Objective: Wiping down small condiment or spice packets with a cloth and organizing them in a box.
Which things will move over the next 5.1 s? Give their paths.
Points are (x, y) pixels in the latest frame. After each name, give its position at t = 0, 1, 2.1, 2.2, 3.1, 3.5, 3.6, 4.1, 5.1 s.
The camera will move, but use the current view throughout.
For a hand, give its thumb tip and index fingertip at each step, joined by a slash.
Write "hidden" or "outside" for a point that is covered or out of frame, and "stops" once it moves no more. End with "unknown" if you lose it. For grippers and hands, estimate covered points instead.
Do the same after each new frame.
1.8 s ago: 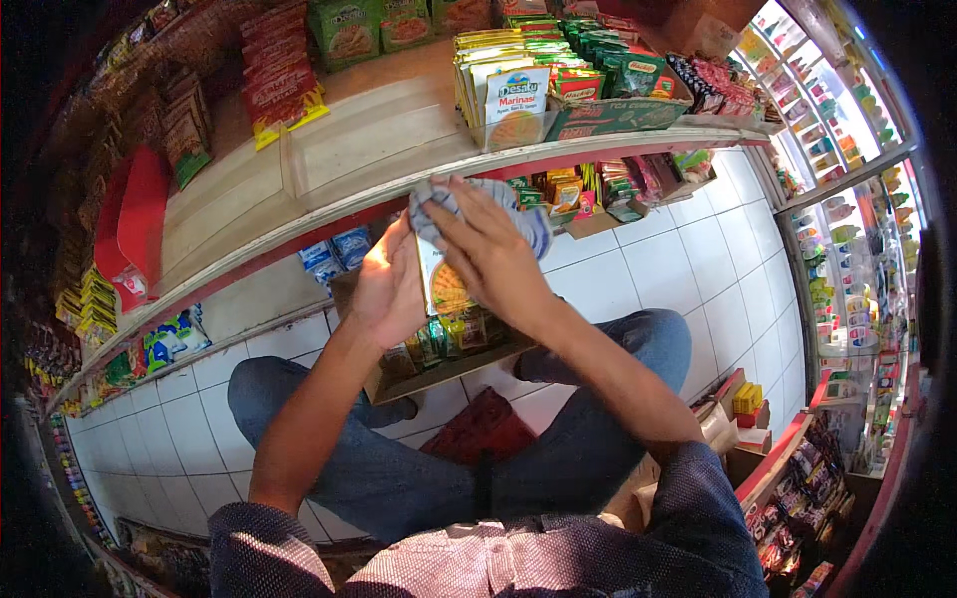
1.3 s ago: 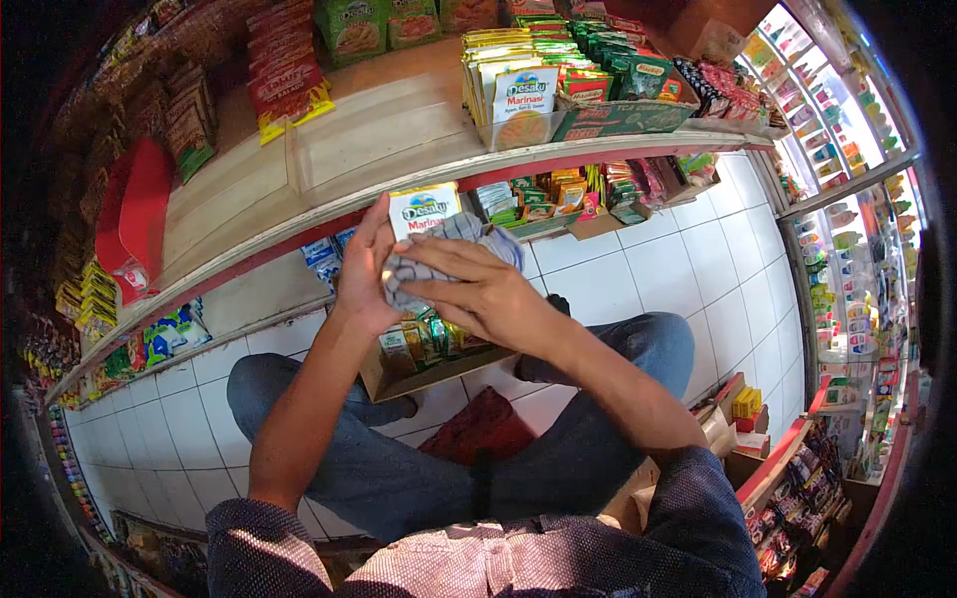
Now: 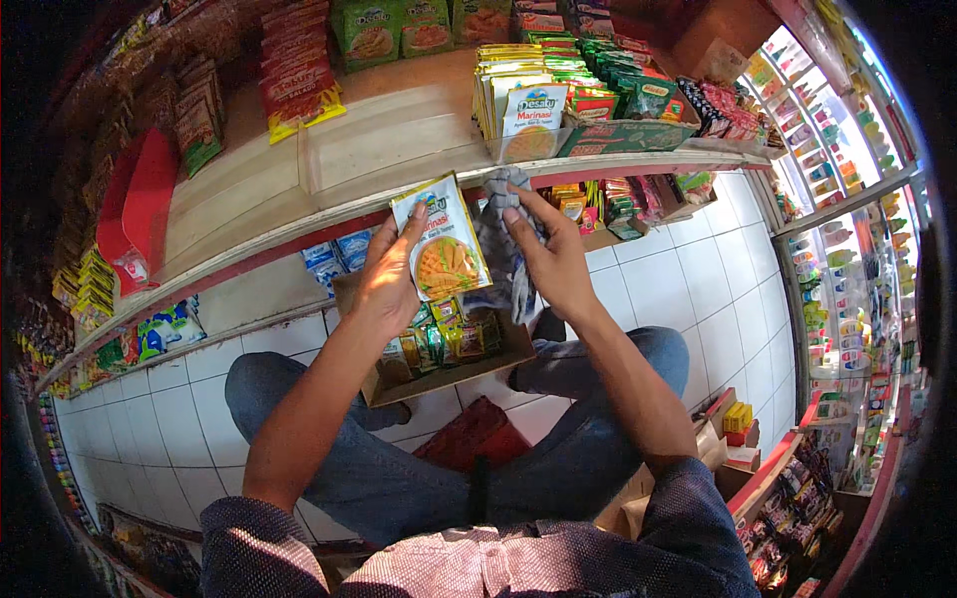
blue and white striped cloth: (505, 239) (443, 258) (449, 220) (453, 209) (474, 246) (473, 217) (470, 222) (534, 290) (535, 325)
Desaku Marinasi spice packet: (441, 239) (414, 225) (432, 245) (433, 245) (446, 226) (445, 244) (433, 232) (453, 160) (538, 131)
left hand: (415, 205)/(435, 199) (370, 189)/(438, 166) (403, 212)/(456, 192) (400, 217)/(454, 198) (400, 237)/(443, 227) (410, 231)/(451, 216) (401, 223)/(443, 201) (396, 136)/(403, 121) (496, 111)/(473, 113)
right hand: (506, 219)/(500, 191) (473, 296)/(440, 283) (463, 281)/(433, 252) (467, 265)/(442, 230) (435, 304)/(413, 270) (484, 250)/(465, 214) (491, 255)/(467, 220) (533, 251)/(511, 231) (497, 303)/(470, 290)

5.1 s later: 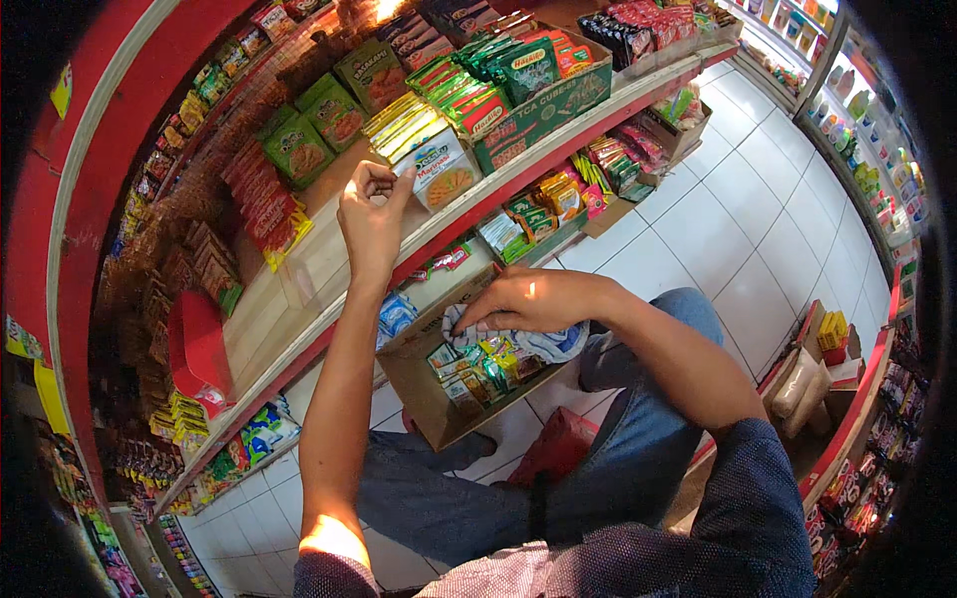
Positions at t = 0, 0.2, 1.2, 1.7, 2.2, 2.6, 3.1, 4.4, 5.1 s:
blue and white striped cloth: (531, 338) (534, 334) (557, 284) (556, 278) (476, 272) (408, 298) (414, 290) (432, 302) (424, 330)
Desaku Marinasi spice packet: hidden hidden hidden (493, 341) (445, 308) (419, 325) (430, 332) (405, 299) (387, 298)
left hand: (409, 168)/(394, 180) (411, 169)/(390, 177) (504, 352)/(507, 332) (484, 345)/(474, 336) (447, 314)/(447, 292) (367, 308)/(410, 277) (381, 306)/(410, 278) (365, 302)/(411, 281) (337, 296)/(394, 263)
right hand: (485, 332)/(460, 329) (493, 321)/(468, 319) (517, 265)/(498, 254) (518, 256)/(500, 242) (472, 257)/(456, 230) (438, 334)/(397, 309) (447, 325)/(407, 306) (446, 354)/(405, 341) (461, 355)/(426, 351)

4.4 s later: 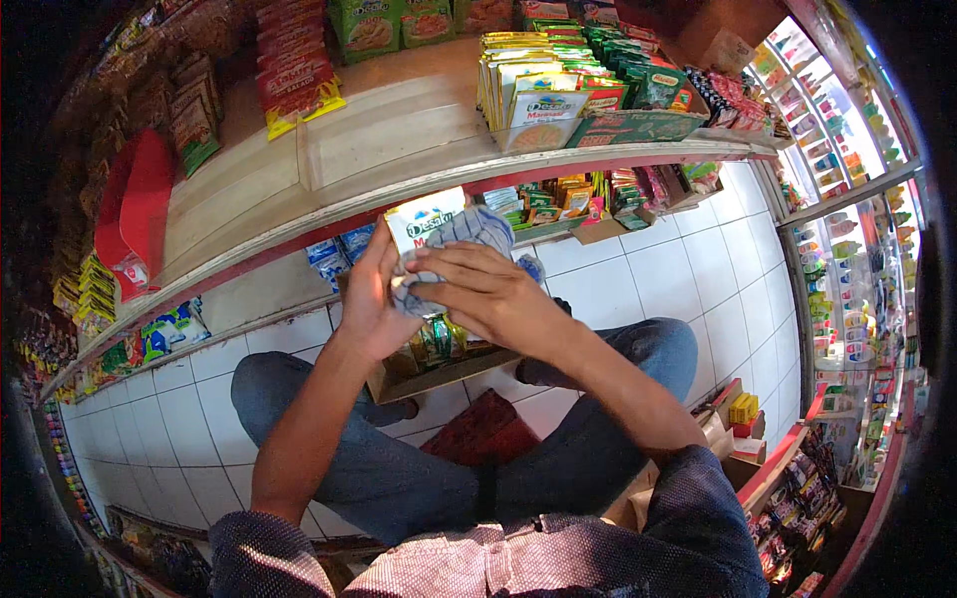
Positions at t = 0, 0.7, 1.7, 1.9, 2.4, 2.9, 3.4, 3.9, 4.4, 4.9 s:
blue and white striped cloth: (464, 247) (435, 274) (452, 276) (455, 259) (461, 273) (504, 239) (444, 283) (444, 275) (460, 280) (460, 294)
Desaku Marinasi spice packet: (429, 232) (404, 222) (423, 230) (423, 259) (416, 228) (400, 229) (416, 231) (391, 222) (452, 235) (431, 236)
left hand: (380, 217)/(443, 215) (349, 198)/(425, 188) (382, 223)/(452, 208) (389, 234)/(435, 216) (403, 221)/(432, 199) (374, 217)/(413, 204) (363, 226)/(439, 205) (334, 212)/(404, 177) (394, 254)/(444, 239) (379, 263)/(429, 249)
right hand: (451, 308)/(420, 279) (465, 314)/(430, 297) (447, 313)/(410, 287) (454, 266)/(435, 218) (463, 294)/(451, 245) (500, 246)/(499, 215) (440, 326)/(411, 263) (453, 317)/(422, 272) (444, 308)/(420, 254) (429, 299)/(415, 244)

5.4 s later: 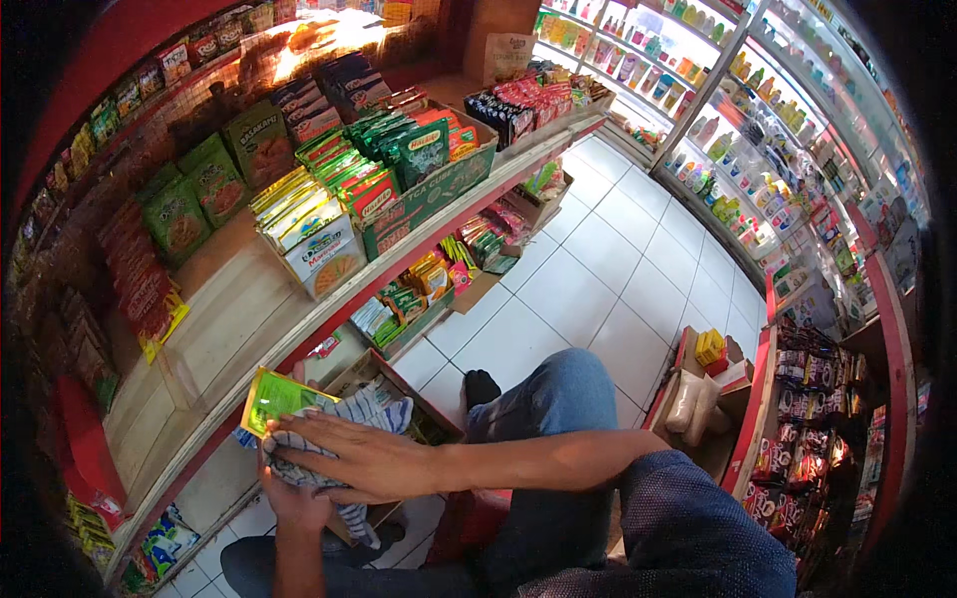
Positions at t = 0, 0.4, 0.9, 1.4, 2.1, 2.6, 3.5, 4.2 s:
blue and white striped cloth: (347, 441) (358, 418) (357, 436) (443, 394) (437, 438) (451, 411) (478, 351) (406, 356)
Desaku Marinasi spice packet: (284, 410) (290, 399) (280, 397) (245, 323) (318, 250) (332, 249) stops
Desaku Marinasi spice packet: hidden hidden hidden hidden hidden hidden (402, 404) (340, 405)
left hand: (269, 435)/(289, 392) (275, 426)/(304, 383) (269, 412)/(282, 378) (241, 346)/(229, 332) (299, 267)/(282, 271) (294, 266)/(275, 274) (389, 413)/(387, 413) (338, 403)/(338, 390)
right hand: (331, 487)/(283, 441) (337, 468)/(293, 417) (348, 425)/(322, 386) (400, 386)/(384, 352) (414, 422)/(390, 397) (424, 395)/(401, 369) (445, 313)/(439, 296) (401, 330)/(391, 298)

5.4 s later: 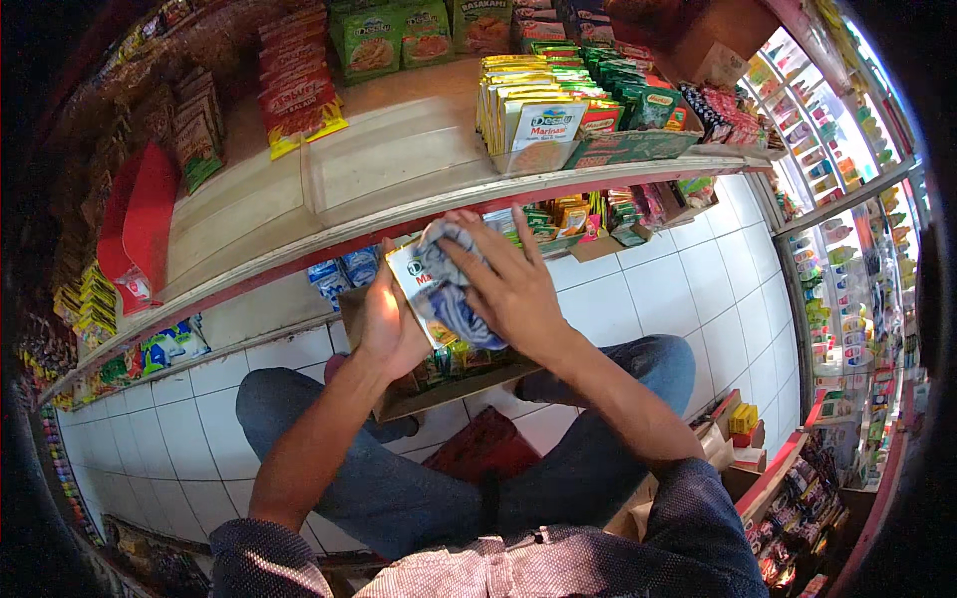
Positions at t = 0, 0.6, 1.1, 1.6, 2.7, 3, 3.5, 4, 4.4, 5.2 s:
blue and white striped cloth: (456, 284) (449, 295) (512, 277) (441, 313) (456, 312) (445, 313) (433, 326) (518, 354) (524, 369) (532, 376)
Desaku Marinasi spice packet: (423, 287) (418, 263) (415, 261) (400, 273) (430, 291) (418, 287) (399, 274) (458, 184) (556, 96) (547, 141)
left hand: (386, 239)/(457, 227) (369, 230)/(438, 222) (392, 224)/(419, 226) (352, 217)/(422, 190) (411, 260)/(462, 244) (392, 240)/(453, 215) (384, 238)/(426, 206) (404, 159)/(404, 142) (511, 80)/(492, 72) (513, 106)/(497, 98)
right hand: (467, 299)/(442, 252) (443, 348)/(406, 317) (512, 276)/(501, 239) (459, 341)/(426, 315) (448, 334)/(412, 287) (453, 332)/(421, 282) (444, 338)/(425, 274) (504, 325)/(484, 307) (501, 339)/(506, 336) (515, 339)/(512, 333)

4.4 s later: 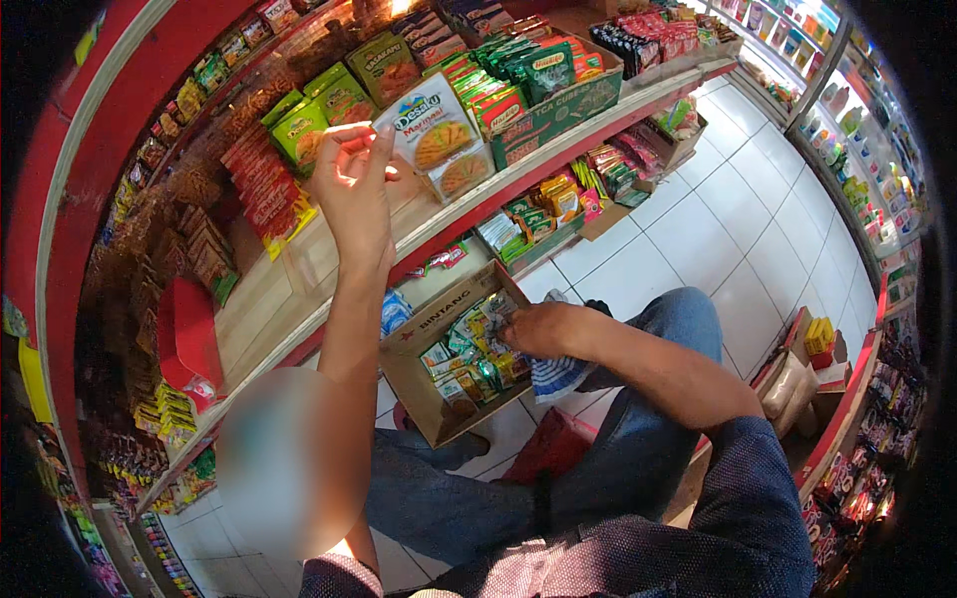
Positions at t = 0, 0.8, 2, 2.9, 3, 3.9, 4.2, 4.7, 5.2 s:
blue and white striped cloth: (550, 366) (556, 371) (560, 308) (545, 402) (533, 426) (551, 397) (530, 391) (526, 386) (519, 390)
Desaku Marinasi spice packet: (428, 124) (449, 163) stops
Desaku Marinasi spice packet: hidden hidden hidden (485, 394) (467, 407) (490, 379) (471, 371) (499, 413) (498, 426)
left hand: (390, 131)/(375, 132) (410, 147)/(395, 148) (469, 379)/(467, 379) (478, 376)/(484, 374) (469, 377)/(479, 376) (462, 357)/(487, 327) (424, 375)/(491, 344) (465, 364)/(501, 338) (469, 376)/(507, 341)
right hand: (517, 345)/(525, 340) (526, 341)/(526, 336) (532, 279)/(521, 264) (520, 394)/(506, 325) (509, 419)/(494, 356) (556, 361)/(543, 367) (501, 422)/(488, 385) (499, 418)/(474, 391) (498, 424)/(472, 400)

